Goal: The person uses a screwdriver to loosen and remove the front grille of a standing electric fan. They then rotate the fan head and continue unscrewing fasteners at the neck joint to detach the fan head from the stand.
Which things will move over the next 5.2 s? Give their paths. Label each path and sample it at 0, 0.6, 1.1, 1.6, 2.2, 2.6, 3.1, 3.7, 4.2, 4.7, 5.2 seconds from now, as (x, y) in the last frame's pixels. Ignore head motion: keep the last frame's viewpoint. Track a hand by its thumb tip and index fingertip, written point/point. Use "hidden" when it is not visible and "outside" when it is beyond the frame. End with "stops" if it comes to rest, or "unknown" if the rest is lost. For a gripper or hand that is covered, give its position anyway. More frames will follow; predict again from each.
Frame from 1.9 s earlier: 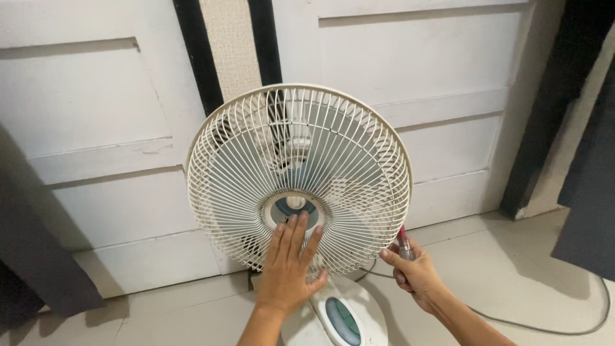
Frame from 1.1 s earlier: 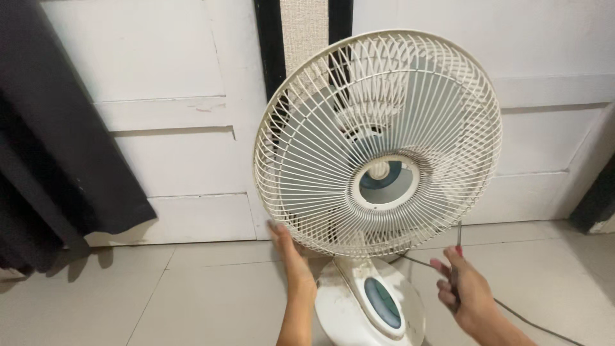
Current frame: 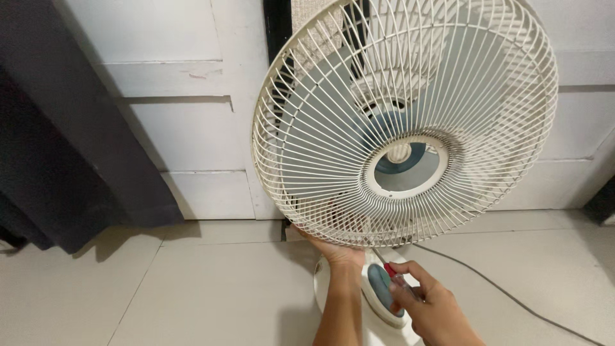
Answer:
screwdriver with red and clear handle: (393, 274) (365, 280) (398, 276) (392, 268) (389, 253) (366, 274) (376, 277) (378, 297) (319, 265) (320, 262) (304, 252)
left hand: (291, 222)/(319, 190) (288, 220)/(322, 190) (288, 217)/(319, 187) (289, 221)/(320, 188) (287, 226)/(311, 191) (288, 227)/(313, 195) (289, 220)/(319, 192) (260, 177)/(293, 162) (259, 171)/(293, 158) (260, 178)/(295, 163) (252, 178)/(286, 163)
right hand: (392, 286)/(392, 273) (358, 289)/(366, 275) (399, 290)/(397, 277) (395, 276)/(394, 270) (396, 266)/(395, 260) (359, 286)/(367, 275) (368, 291)/(379, 280) (369, 302)/(381, 282) (315, 281)/(320, 267) (317, 271)/(323, 265) (301, 262)/(307, 256)

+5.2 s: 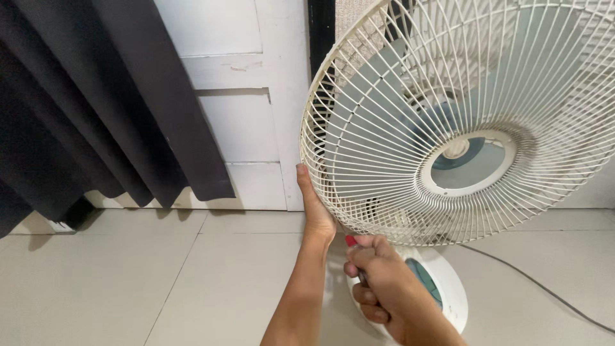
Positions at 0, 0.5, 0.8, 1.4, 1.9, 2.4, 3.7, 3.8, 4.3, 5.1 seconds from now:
white electric fan: (452, 149) (448, 146) (439, 148) (410, 160) (414, 165) (432, 155) (440, 151) stops
screwdriver with red and clear handle: (352, 243) (346, 238) (347, 236) (335, 216) (333, 241) (339, 239) (361, 252) (365, 262) (484, 285) (403, 306)
left hand: (297, 169)/(327, 155) (301, 159)/(329, 146) (299, 157)/(329, 145) (295, 151)/(326, 141) (301, 153)/(321, 140) (299, 157)/(328, 145) (298, 161)/(333, 151) (298, 164)/(332, 153) (323, 193)/(336, 180) (385, 262)/(403, 273)
right hand: (350, 253)/(354, 247) (346, 249)/(346, 235) (344, 252)/(348, 232) (332, 233)/(337, 221) (319, 258)/(337, 237) (335, 257)/(344, 235) (370, 274)/(362, 288) (371, 287)/(364, 307) (477, 293)/(460, 285) (408, 331)/(393, 331)

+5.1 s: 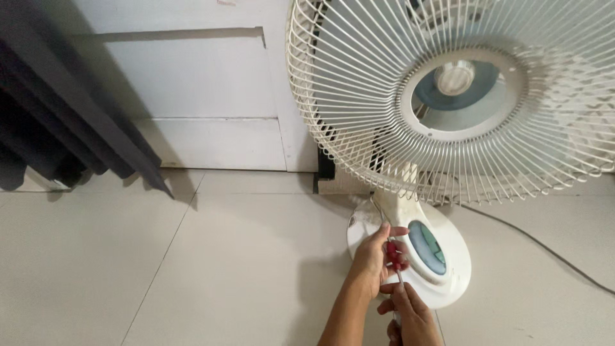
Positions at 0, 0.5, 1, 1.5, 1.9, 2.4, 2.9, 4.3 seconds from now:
screwdriver with red and clear handle: (396, 263) (380, 270) (427, 256) (435, 257) (435, 243) (446, 240) (448, 236) (443, 236)
left hand: (379, 219)/(397, 231) (342, 200)/(356, 223) (412, 205)/(426, 239) (396, 207)/(404, 209) (330, 164)/(357, 145) (348, 167)/(378, 141) (357, 167)/(384, 144) (356, 166)/(380, 141)
right hand: (399, 288)/(385, 288) (388, 311)/(385, 294) (441, 251)/(422, 271) (438, 256)/(430, 254) (430, 251)/(432, 234) (440, 249)/(444, 232) (452, 241)/(442, 231) (442, 243)/(437, 232)

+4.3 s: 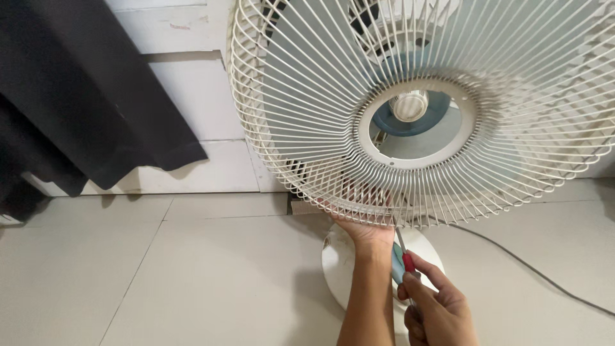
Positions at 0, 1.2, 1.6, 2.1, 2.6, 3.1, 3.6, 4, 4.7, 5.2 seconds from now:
white electric fan: (407, 110) (381, 112) (397, 105) (401, 99) (420, 196) stops
screwdriver with red and clear handle: (408, 264) (574, 188) (614, 162) outside outside outside (554, 262) (553, 266) (534, 262) (567, 214)
left hand: (320, 193)/(345, 166) (331, 196)/(333, 183) (353, 191)/(332, 207) (553, 103)/outside outside (600, 196)/outside (483, 223)/(484, 205) (461, 229)/(462, 222) (497, 242)/(485, 231) (527, 207)/(517, 210)
right hand: (407, 273)/(403, 259) (519, 217)/(540, 189) (568, 170)/(580, 172) outside outside (604, 184)/(603, 173) (536, 267)/(537, 260) (537, 272)/(537, 266) (517, 260)/(519, 263) (543, 213)/(535, 212)

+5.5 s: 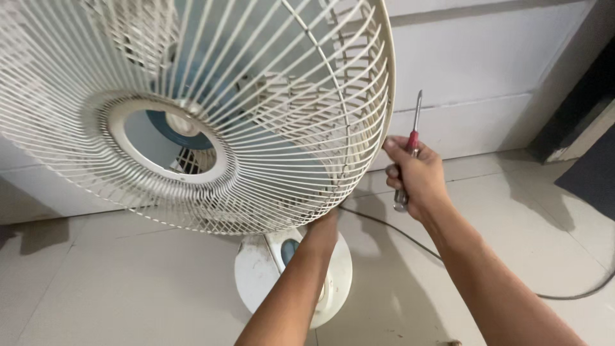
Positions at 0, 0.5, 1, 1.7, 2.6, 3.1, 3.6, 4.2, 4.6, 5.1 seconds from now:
white electric fan: (202, 125) (211, 127) (161, 138) (138, 152) (160, 142) (153, 148) (133, 128) (188, 119) (219, 122) (167, 138)
screwdriver with red and clear handle: (412, 144) (363, 144) (389, 132) (300, 234) (273, 88) (265, 35) (350, 61) (316, 151) (322, 168) (290, 211)
left hand: (325, 182)/(321, 183) (281, 184)/(274, 178) (279, 245)/(287, 219) (273, 208)/(252, 214) (230, 267)/(203, 266) (256, 239)/(227, 234) (305, 202)/(287, 183) (276, 217)/(252, 190) (277, 233)/(264, 211) (232, 252)/(206, 226)
right hand: (390, 144)/(389, 143) (342, 152)/(337, 155) (350, 141)/(349, 135) (279, 189)/(275, 195) (255, 86)/(270, 114) (256, 55)/(272, 72) (316, 47)/(332, 74) (264, 160)/(268, 184) (295, 175)/(301, 180) (264, 216)/(267, 224)

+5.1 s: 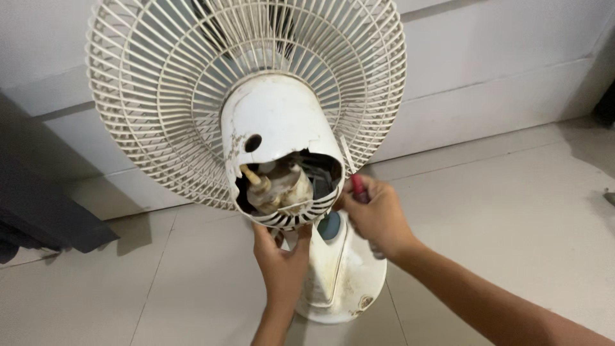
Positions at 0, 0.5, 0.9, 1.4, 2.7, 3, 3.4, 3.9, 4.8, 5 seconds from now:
white electric fan: (271, 125) (250, 119) (251, 123) (254, 122) (252, 126) (253, 123) (252, 122) (252, 119) (255, 119) (263, 117)
screwdriver with red and clear handle: (358, 186) (318, 196) (292, 202) (282, 203) (275, 216) (278, 210) (278, 199) (278, 200) (265, 229) (295, 213)
left hand: (309, 225)/(285, 204) (268, 213)/(254, 194) (251, 214)/(238, 198) (256, 206)/(238, 189) (255, 209)/(237, 190) (254, 208)/(236, 189) (255, 208)/(235, 187) (253, 206)/(231, 184) (260, 208)/(251, 199) (274, 203)/(270, 196)
right hand: (336, 192)/(338, 199) (292, 207)/(294, 209) (264, 209)/(266, 209) (253, 200)/(258, 204) (252, 208)/(257, 200) (256, 202)/(258, 198) (250, 200)/(255, 201) (247, 198)/(255, 200) (236, 222)/(247, 209) (256, 211)/(272, 199)

